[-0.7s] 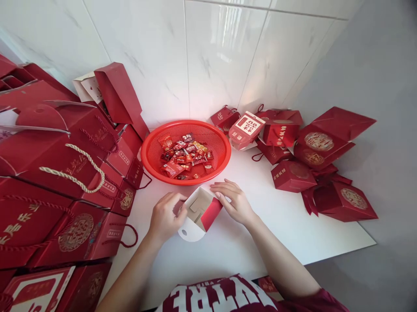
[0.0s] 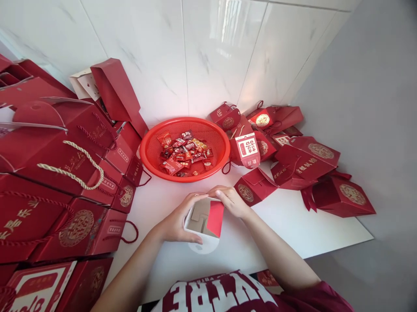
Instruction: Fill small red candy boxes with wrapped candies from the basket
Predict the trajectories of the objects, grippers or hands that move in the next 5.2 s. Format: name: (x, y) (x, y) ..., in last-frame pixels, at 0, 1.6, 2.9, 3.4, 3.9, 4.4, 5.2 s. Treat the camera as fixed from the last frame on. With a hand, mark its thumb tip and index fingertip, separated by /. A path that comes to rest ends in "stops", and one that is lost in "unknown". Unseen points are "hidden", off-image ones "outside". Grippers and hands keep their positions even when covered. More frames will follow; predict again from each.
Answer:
small red candy box with white interior and rounded flaps: (204, 221) (198, 204) stops
dark red wrapped candy: hidden hidden hidden (182, 163) (198, 202) (194, 204) (191, 207)
left hand: (204, 243)/(207, 195) (197, 220)/(192, 186) (197, 222)/(189, 184) (197, 222)/(190, 186) (202, 218)/(191, 186) (200, 219)/(190, 187) (199, 224)/(191, 186)
right hand: (216, 192)/(205, 199) (214, 180)/(223, 196) (182, 180)/(178, 184) (179, 168)/(181, 169) (195, 194)/(199, 199) (198, 199)/(199, 204) (196, 214)/(198, 215)

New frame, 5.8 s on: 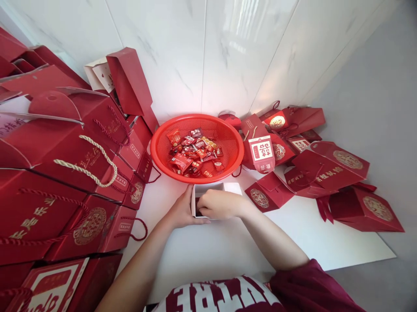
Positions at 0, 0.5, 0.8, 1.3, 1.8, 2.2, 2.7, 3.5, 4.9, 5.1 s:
red and white wrapped candy: hidden hidden hidden hidden hidden hidden hidden hidden (210, 170) (208, 180)

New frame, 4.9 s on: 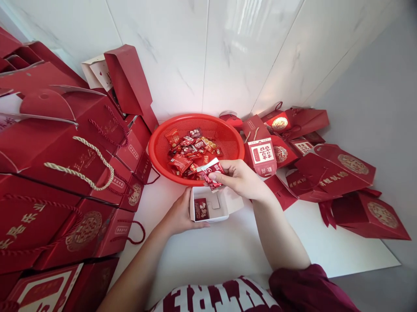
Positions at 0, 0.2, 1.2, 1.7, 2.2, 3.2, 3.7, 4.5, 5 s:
red and white wrapped candy: (211, 174) (208, 184) (208, 205) hidden hidden (213, 208) stops
bright red wrapped candy: hidden hidden hidden hidden hidden hidden (208, 148) (244, 211) (218, 200)
right hand: (209, 176)/(211, 183) (210, 187)/(208, 191) (215, 207)/(215, 213) unknown

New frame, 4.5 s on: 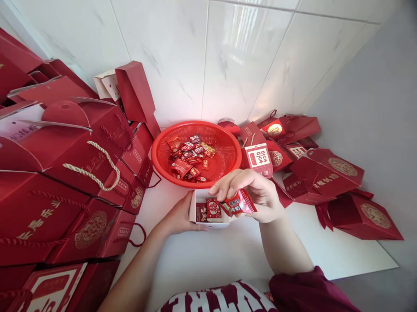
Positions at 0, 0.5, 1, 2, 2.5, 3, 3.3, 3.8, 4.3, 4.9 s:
small red candy box with white interior and rounded flaps: (210, 209) (210, 209) (209, 209) (209, 207) (209, 207) (212, 214) (216, 219) (217, 221) (217, 222) (210, 225)
dark red wrapped candy: (201, 212) (201, 212) (201, 212) (201, 212) (201, 212) (201, 212) (209, 224) (209, 225) hidden hidden
bright red wrapped candy: (238, 204) (216, 198) (211, 210) hidden hidden (215, 208) (217, 214) (216, 215) hidden hidden
left hand: (208, 233)/(207, 195) (208, 232)/(205, 195) (208, 232)/(204, 194) (207, 231)/(203, 194) (207, 231)/(203, 194) (206, 238)/(205, 197) (198, 239)/(204, 209) (200, 222)/(204, 198) (205, 213)/(211, 198) (213, 247)/(213, 208)
right hand: (235, 219)/(232, 199) (218, 207)/(215, 196) (216, 202)/(212, 206) (207, 213)/(208, 217) (203, 214)/(207, 216) (217, 193)/(208, 200) (236, 184)/(223, 185) (249, 216)/(243, 190) (228, 224)/(226, 211) (211, 239)/(214, 207)

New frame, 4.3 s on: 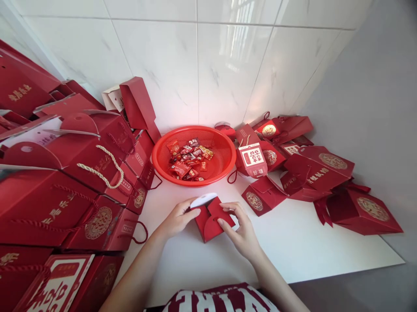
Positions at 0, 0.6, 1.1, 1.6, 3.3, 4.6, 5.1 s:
small red candy box with white interior and rounded flaps: (212, 218) (205, 220) (203, 228) (167, 162) outside hidden hidden
small red candy box with white interior and gold emblem: (263, 196) (263, 196) (263, 196) (263, 196) (263, 196) (263, 196) (190, 226)
left hand: (201, 210)/(207, 196) (208, 240)/(208, 204) (203, 240)/(209, 216) (175, 200)/(179, 202) (187, 203)/(189, 207) (199, 223)/(200, 212) (191, 228)/(183, 201)
right hand: (222, 219)/(221, 207) (207, 233)/(210, 204) (215, 251)/(209, 226) (194, 178)/(190, 143) outside (248, 222)/(246, 194) (211, 238)/(202, 234)

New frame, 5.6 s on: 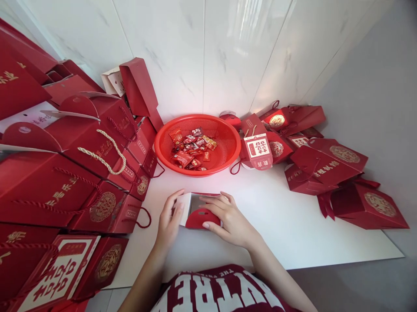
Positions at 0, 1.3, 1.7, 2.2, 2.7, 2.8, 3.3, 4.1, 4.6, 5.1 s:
small red candy box with white interior and gold emblem: (201, 211) (207, 213) (210, 211) (208, 215) (212, 214) (214, 213) (220, 202) (207, 190) stops
left hand: (182, 204)/(184, 191) (213, 237)/(191, 189) (212, 234)/(192, 190) (212, 234)/(200, 195) (217, 233)/(198, 192) (218, 233)/(195, 191) (224, 220)/(210, 177) (207, 208)/(202, 177) (206, 208)/(202, 175) (207, 207)/(202, 174)
right hand: (205, 223)/(199, 210) (205, 234)/(208, 230) (223, 209)/(230, 214) (218, 211)/(220, 213) (220, 190)/(211, 192) (225, 186)/(215, 192) (231, 175)/(221, 188) (181, 160)/(179, 164) (196, 147)/(197, 147) (196, 176)/(199, 169)

